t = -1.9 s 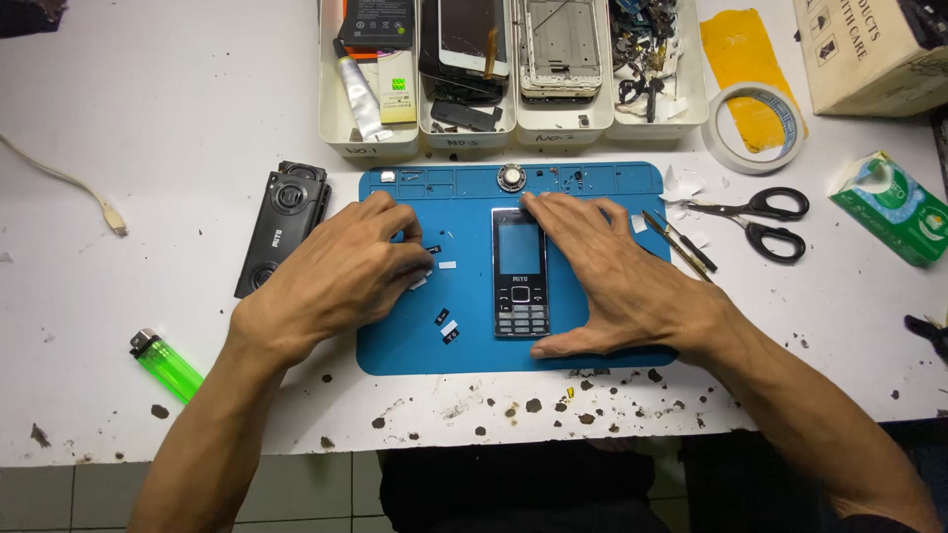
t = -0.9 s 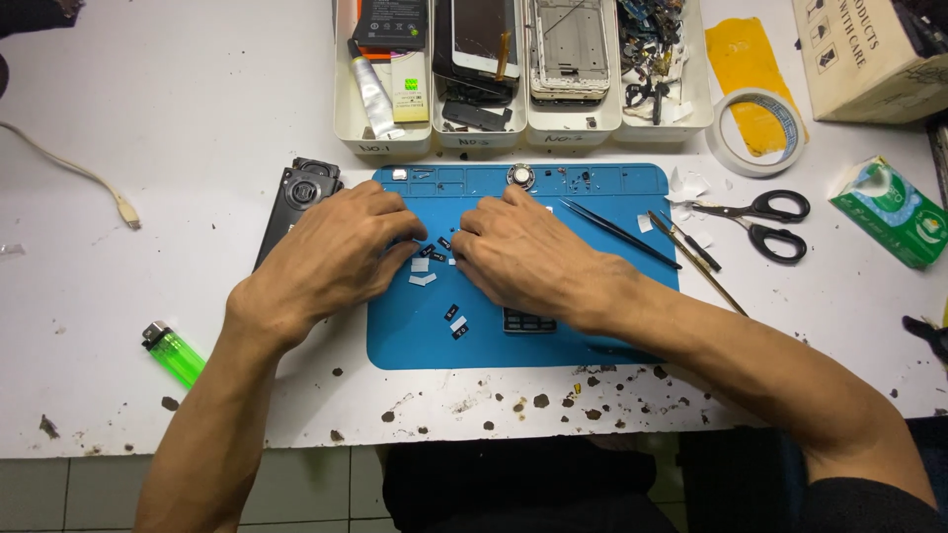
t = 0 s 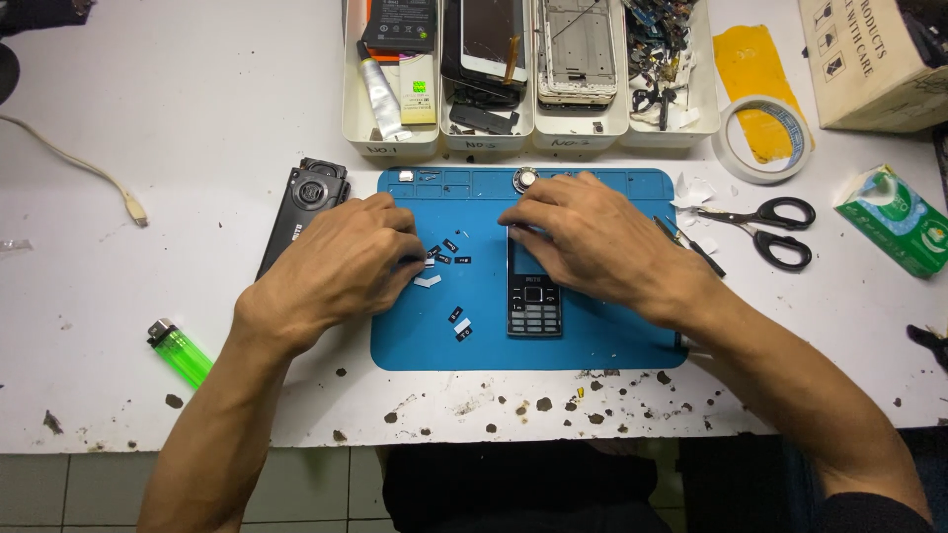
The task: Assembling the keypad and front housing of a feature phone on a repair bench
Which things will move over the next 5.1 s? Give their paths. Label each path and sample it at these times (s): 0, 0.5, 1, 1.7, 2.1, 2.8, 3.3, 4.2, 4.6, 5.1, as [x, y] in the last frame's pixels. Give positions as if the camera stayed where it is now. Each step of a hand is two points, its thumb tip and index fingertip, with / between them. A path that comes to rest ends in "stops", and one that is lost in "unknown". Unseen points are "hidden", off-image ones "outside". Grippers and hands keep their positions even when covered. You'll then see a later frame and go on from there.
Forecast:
small black keypad key: hidden hidden hidden [503, 277] [512, 271] [558, 238] [582, 239] [587, 269] [575, 280] [540, 299]
left hand: [415, 266]/[418, 257] [414, 251]/[412, 248] [414, 258]/[418, 248] [496, 285]/[490, 290] [509, 272]/[502, 284] [509, 298]/[507, 281] [512, 330]/[522, 315] [516, 329]/[504, 312] [516, 324]/[502, 306] [517, 322]/[515, 303]
right hand: [511, 228]/[506, 225] [560, 231]/[552, 223] [569, 234]/[561, 224] [525, 282]/[502, 282] [529, 279]/[512, 279] [561, 238]/[556, 237] [594, 238]/[580, 234] [598, 271]/[589, 267] [588, 281]/[574, 277] [554, 300]/[543, 298]

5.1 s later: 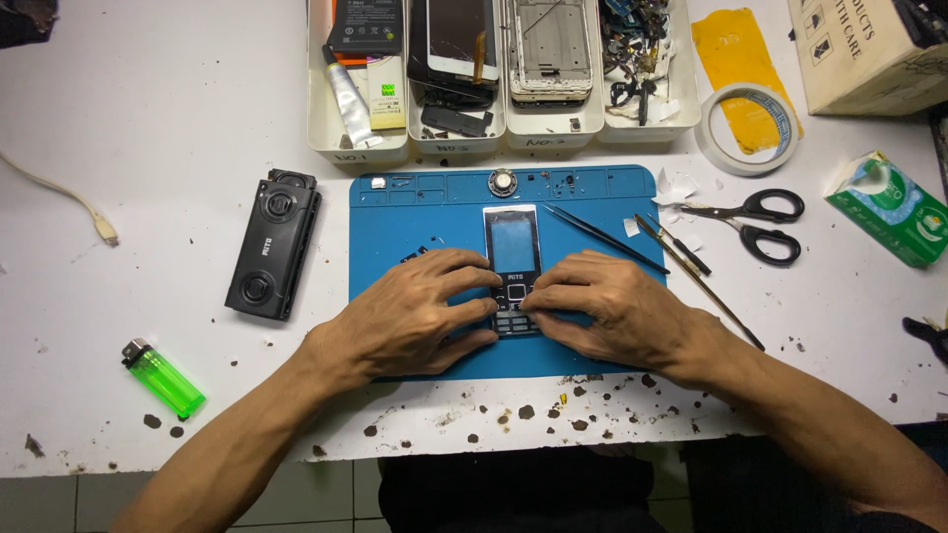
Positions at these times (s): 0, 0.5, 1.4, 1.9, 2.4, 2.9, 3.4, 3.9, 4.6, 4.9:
right hand: [531, 307]/[519, 306] [528, 306]/[517, 305] [525, 302]/[521, 294] [526, 305]/[523, 298] [525, 302]/[522, 296] [523, 306]/[522, 302] [520, 309]/[521, 307] [542, 285]/[533, 288] [530, 340]/[520, 314] [530, 350]/[518, 313]

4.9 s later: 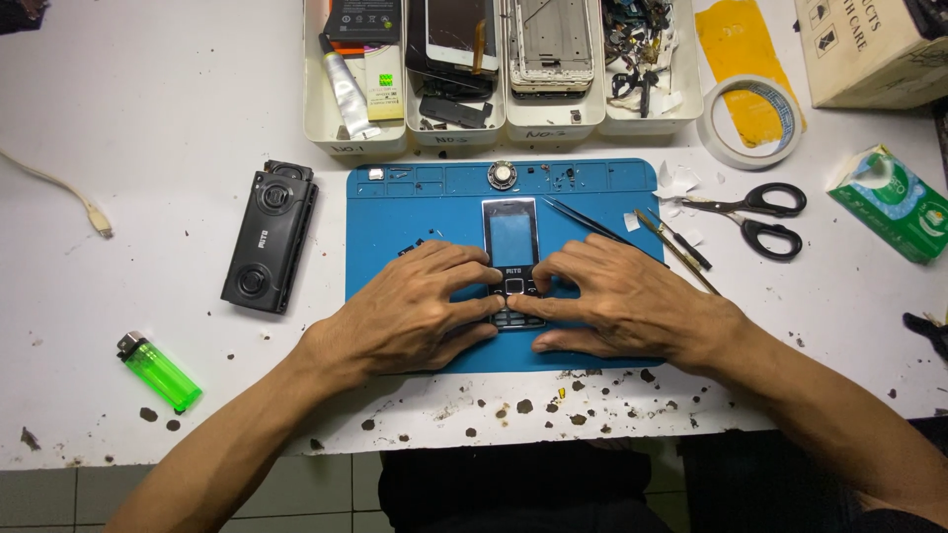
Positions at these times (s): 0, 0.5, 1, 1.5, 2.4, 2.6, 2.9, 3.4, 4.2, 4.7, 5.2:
black phone front housing with keypad: [511, 264] [511, 264] [511, 264] [511, 264] [514, 265] [515, 265] [519, 264] [519, 228] [534, 232] stops
small black keypad key: [516, 300] [516, 301] hidden hidden [516, 300] [517, 300] [521, 303] [522, 270] hidden hidden hidden
left hand: [499, 324]/[505, 306] [494, 324]/[493, 307] [498, 321]/[501, 307] [499, 322]/[503, 303] [472, 251]/[485, 247] [469, 248]/[483, 238] [485, 264]/[471, 204] [498, 271]/[503, 216] [509, 281]/[518, 214] stops
right hand: [530, 345]/[519, 308] [537, 340]/[521, 306] [536, 345]/[517, 308] [534, 349]/[514, 301] [526, 343]/[522, 192] [527, 341]/[524, 190] [530, 336]/[536, 177] [544, 278]/[553, 167] [532, 282]/[525, 238] stops

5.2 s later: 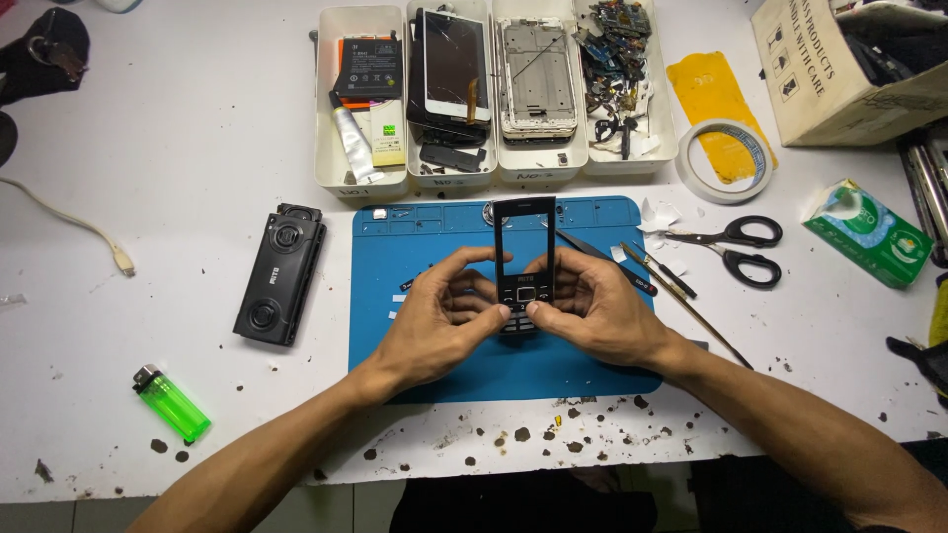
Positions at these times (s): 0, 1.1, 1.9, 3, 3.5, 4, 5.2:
left hand: [499, 311]/[511, 253] [499, 300]/[506, 262] [500, 292]/[506, 269] [496, 290]/[501, 257] [490, 271]/[506, 237] [487, 300]/[496, 246] [508, 306]/[503, 259]
right hand: [530, 310]/[520, 278] [542, 297]/[532, 296] [538, 284]/[528, 291] [537, 297]/[523, 293] [540, 288]/[521, 281] [538, 290]/[518, 285] [531, 296]/[514, 290]

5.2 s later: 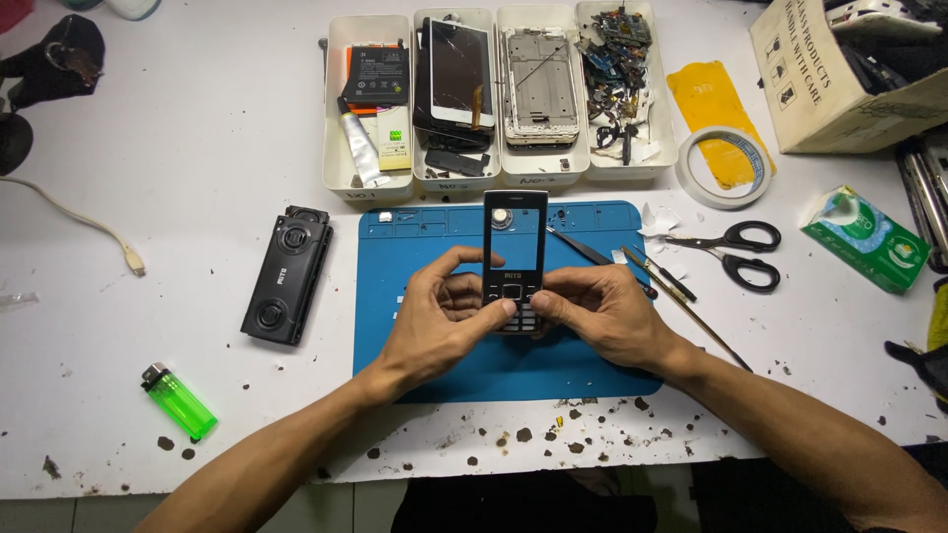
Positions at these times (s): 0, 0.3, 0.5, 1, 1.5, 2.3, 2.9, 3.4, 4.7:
black phone front housing with keypad: [514, 262] [520, 259] [523, 263] [529, 272] [520, 269] [518, 274] [532, 293] [511, 298] [511, 298]
small black keypad key: [517, 300] [517, 300] [520, 304] [520, 306] [520, 308] [517, 311] [532, 331] [510, 331] [510, 331]
left hand: [510, 307]/[506, 261] [496, 300]/[505, 267] [496, 303]/[509, 273] [498, 318]/[515, 288] [478, 312]/[511, 278] [493, 296]/[503, 284] [480, 279]/[494, 276] [407, 216]/[425, 224] [502, 373]/[509, 256]
right hand: [533, 298]/[516, 292] [540, 296]/[528, 295] [538, 309]/[528, 297] [524, 311]/[519, 295] [546, 308]/[535, 300] [549, 357]/[554, 205] [545, 377]/[535, 221] [530, 374]/[507, 242] [685, 311]/[689, 295]

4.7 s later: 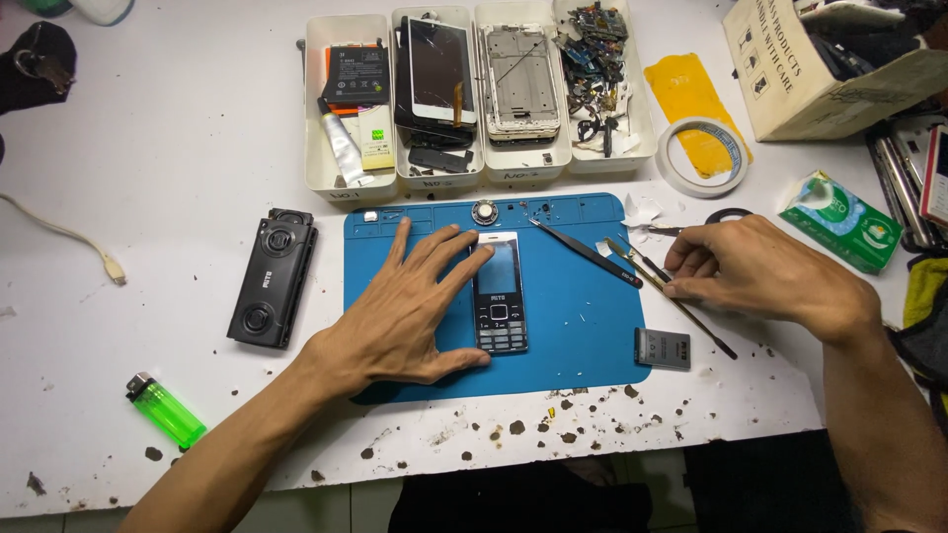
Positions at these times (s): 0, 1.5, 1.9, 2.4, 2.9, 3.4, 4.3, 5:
thin black-handled blade tool: [659, 274] [518, 303] [518, 301] [513, 307] [529, 290] [520, 308] hidden hidden
left hand: [492, 366]/[494, 250] [478, 358]/[482, 322] [479, 358]/[481, 320] [477, 359]/[473, 320] [478, 360]/[474, 319] [478, 360]/[474, 320] [483, 362]/[484, 311] [486, 357]/[500, 325]
right hand: [669, 297]/[673, 282] [502, 322]/[500, 315] [503, 319]/[501, 315] [498, 327]/[492, 320] [509, 310]/[507, 306] [505, 328]/[503, 321] [551, 290]/[537, 285] [519, 314]/[512, 308]

